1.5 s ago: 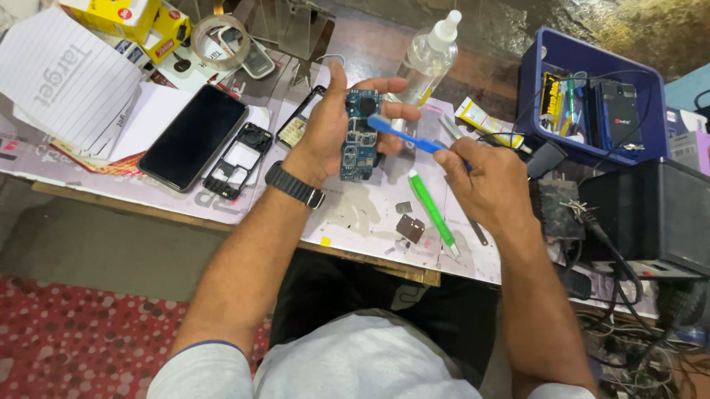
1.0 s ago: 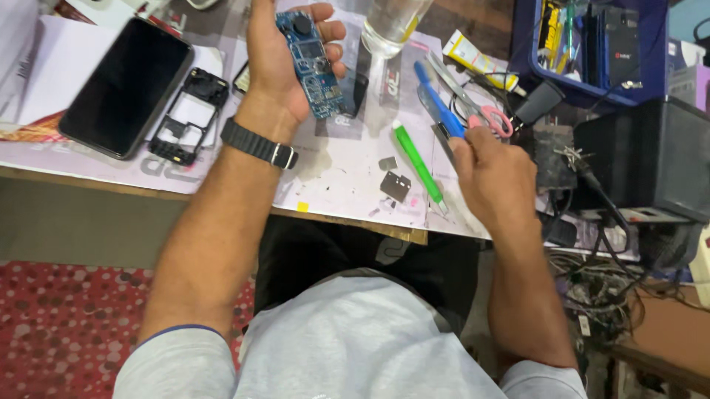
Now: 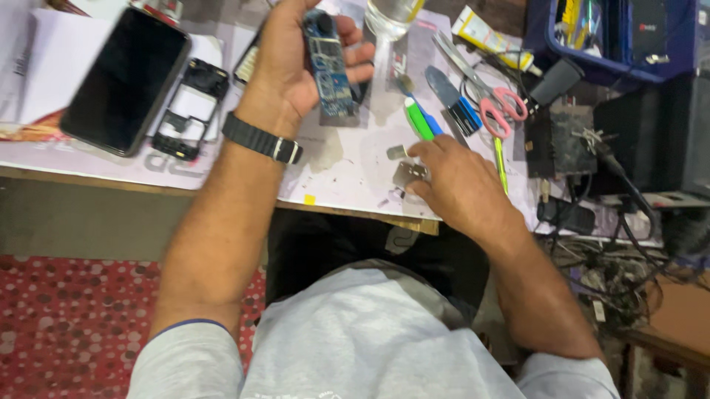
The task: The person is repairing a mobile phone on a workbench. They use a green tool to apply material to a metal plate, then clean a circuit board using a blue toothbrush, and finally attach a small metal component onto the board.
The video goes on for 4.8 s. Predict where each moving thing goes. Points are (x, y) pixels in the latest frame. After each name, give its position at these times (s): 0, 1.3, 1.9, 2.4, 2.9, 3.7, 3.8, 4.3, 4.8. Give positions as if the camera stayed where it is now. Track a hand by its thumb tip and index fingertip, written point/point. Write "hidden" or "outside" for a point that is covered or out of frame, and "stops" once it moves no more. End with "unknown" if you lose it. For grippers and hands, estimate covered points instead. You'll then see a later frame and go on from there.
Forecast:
blue circuit board: (328, 64) (347, 71) (335, 45) (351, 17) (370, 53) (356, 47) (353, 47) (353, 50) (368, 39)
metal shield plate with white label: (410, 175) (399, 81) (380, 88) (391, 64) (395, 38) (392, 35) (389, 37) (405, 24) outside
left hand: outside/(346, 25) (387, 63)/(396, 31) outside outside outside/(401, 8) (375, 34)/(376, 9) (374, 34)/(371, 10) (338, 17)/(367, 17) outside/(381, 3)
right hand: (412, 190)/(412, 158) (402, 110)/(412, 45) (371, 90)/(369, 91) (396, 60)/(388, 66) (411, 43)/(415, 4) (396, 60)/(395, 19) (393, 68)/(393, 22) (403, 63)/(416, 14) (483, 25)/outside

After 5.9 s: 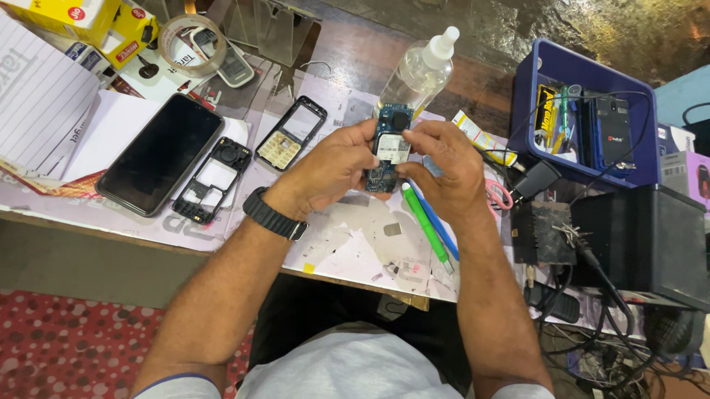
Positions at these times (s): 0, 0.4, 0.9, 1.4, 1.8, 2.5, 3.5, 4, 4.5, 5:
blue circuit board: (389, 147) (388, 148) (389, 148) (388, 147) (389, 145) (395, 147) (401, 141) (408, 148) (401, 160) (395, 149)
left hand: (376, 160)/(407, 130) (379, 161)/(406, 130) (386, 156)/(406, 135) (386, 151)/(405, 136) (386, 149)/(407, 131) (390, 155)/(408, 141) (394, 152)/(401, 134) (398, 159)/(402, 140) (384, 162)/(394, 141) (386, 162)/(392, 123)
right hand: (397, 169)/(408, 134) (397, 165)/(406, 132) (396, 164)/(405, 132) (394, 163)/(404, 133) (409, 151)/(412, 128) (408, 157)/(417, 138) (399, 160)/(426, 122) (402, 164)/(418, 143) (415, 166)/(422, 138) (401, 169)/(408, 132)

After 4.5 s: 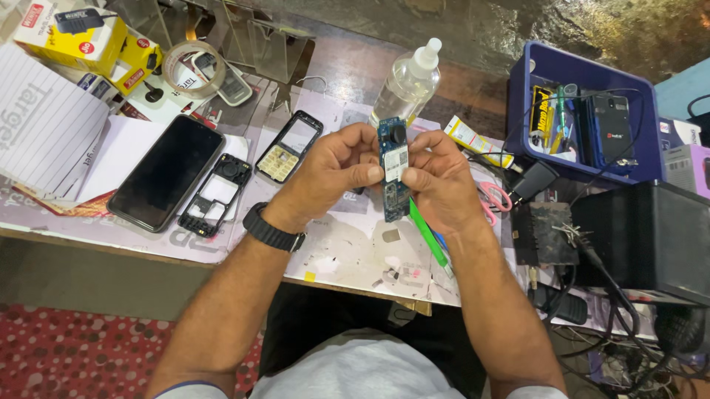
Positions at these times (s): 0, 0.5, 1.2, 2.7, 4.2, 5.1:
blue circuit board: (394, 168) (388, 158) (388, 154) (390, 152) (387, 169) (386, 168)
left hand: (377, 172)/(387, 151) (379, 171)/(384, 133) (384, 182)/(387, 134) (381, 174)/(392, 127) (389, 201)/(396, 150) (385, 197)/(397, 146)
right hand: (408, 173)/(415, 146) (395, 177)/(401, 141) (386, 185)/(401, 143) (384, 177)/(409, 144) (383, 192)/(397, 163) (383, 194)/(405, 154)

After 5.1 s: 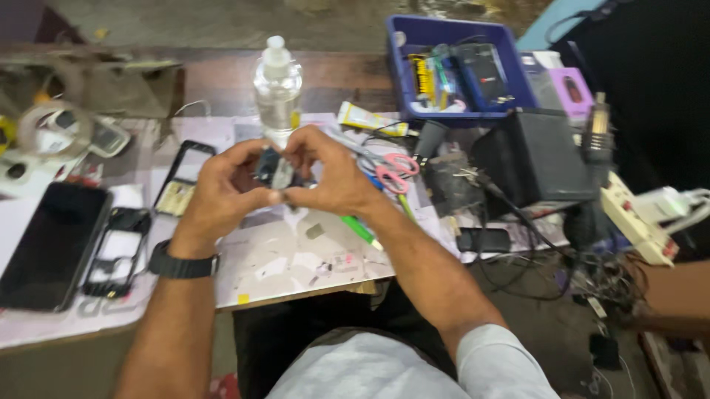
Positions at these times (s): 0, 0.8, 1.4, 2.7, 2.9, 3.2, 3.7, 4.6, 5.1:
blue circuit board: (275, 172) (263, 169) (268, 166) (261, 167) (256, 158) (266, 159) (277, 161) stops
metal shield plate with white label: (283, 174) (265, 167) (272, 161) (260, 164) (257, 161) (269, 164) (280, 162) (281, 167) (280, 159)
left hand: (281, 199)/(279, 148) (251, 167)/(268, 139) (265, 156)/(288, 143) (229, 147)/(252, 126) (223, 143)/(244, 119) (232, 147)/(256, 123) (272, 172)/(266, 152) (273, 169)/(271, 155) (273, 166)/(273, 150)
right hand: (281, 197)/(289, 154) (273, 192)/(275, 152) (280, 177)/(283, 151) (261, 180)/(267, 147) (258, 184)/(266, 146) (268, 179)/(278, 154) (285, 172)/(289, 155) (295, 164)/(292, 158) (296, 154)/(294, 152)

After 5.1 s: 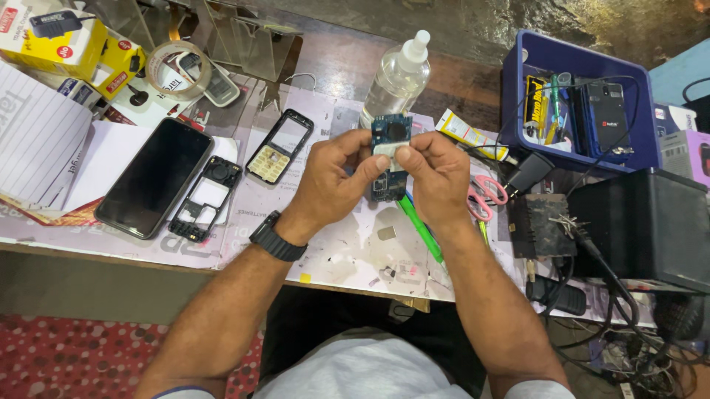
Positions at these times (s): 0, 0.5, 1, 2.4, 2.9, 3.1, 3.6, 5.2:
blue circuit board: (389, 157) (384, 157) (385, 164) (386, 154) (377, 140) (376, 146) (383, 153) (420, 254)
metal shield plate with white label: (389, 154) (385, 153) (387, 162) (388, 153) (380, 137) (378, 140) (384, 148) (420, 248)
left hand: (387, 161)/(388, 145) (380, 156)/(383, 144) (380, 150)/(383, 153) (381, 159)/(386, 141) (380, 140)/(384, 131) (377, 141)/(382, 137) (378, 148)/(383, 148) (485, 398)/(466, 377)
right hand: (404, 153)/(401, 150) (393, 165)/(390, 146) (401, 154)/(392, 152) (397, 153)/(392, 142) (384, 158)/(387, 130) (382, 156)/(386, 136) (394, 141)/(395, 147) outside

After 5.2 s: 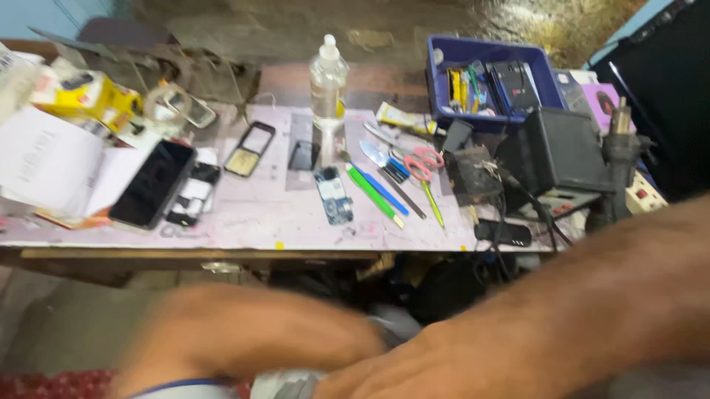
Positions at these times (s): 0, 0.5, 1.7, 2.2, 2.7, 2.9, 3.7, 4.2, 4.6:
blue circuit board: (333, 195) (333, 195) (294, 198) (310, 189) (276, 160) (281, 165) (284, 146) (289, 137) (294, 138)
metal shield plate with white label: (332, 190) (332, 190) hidden (314, 188) (283, 156) (286, 163) (293, 141) (295, 141) (300, 144)
small metal shield cover: (317, 199) (317, 199) (317, 199) (317, 199) (317, 199) (314, 188) (306, 144) (316, 150) (317, 152)
left hand: (401, 295)/(390, 287) (424, 276)/(413, 275) (258, 191)/(254, 187) (283, 164)/(281, 169) (268, 139)/(296, 141) (267, 142)/(300, 147) (304, 139)/(312, 133) (315, 149)/(313, 135) (320, 152)/(318, 138)
right hand: outside (550, 391)/(554, 392) (289, 203)/(309, 178) (305, 180)/(309, 174) (324, 164)/(316, 153) (333, 202)/(322, 188) (318, 154)/(316, 150) (327, 166)/(325, 139) (328, 171)/(324, 141)

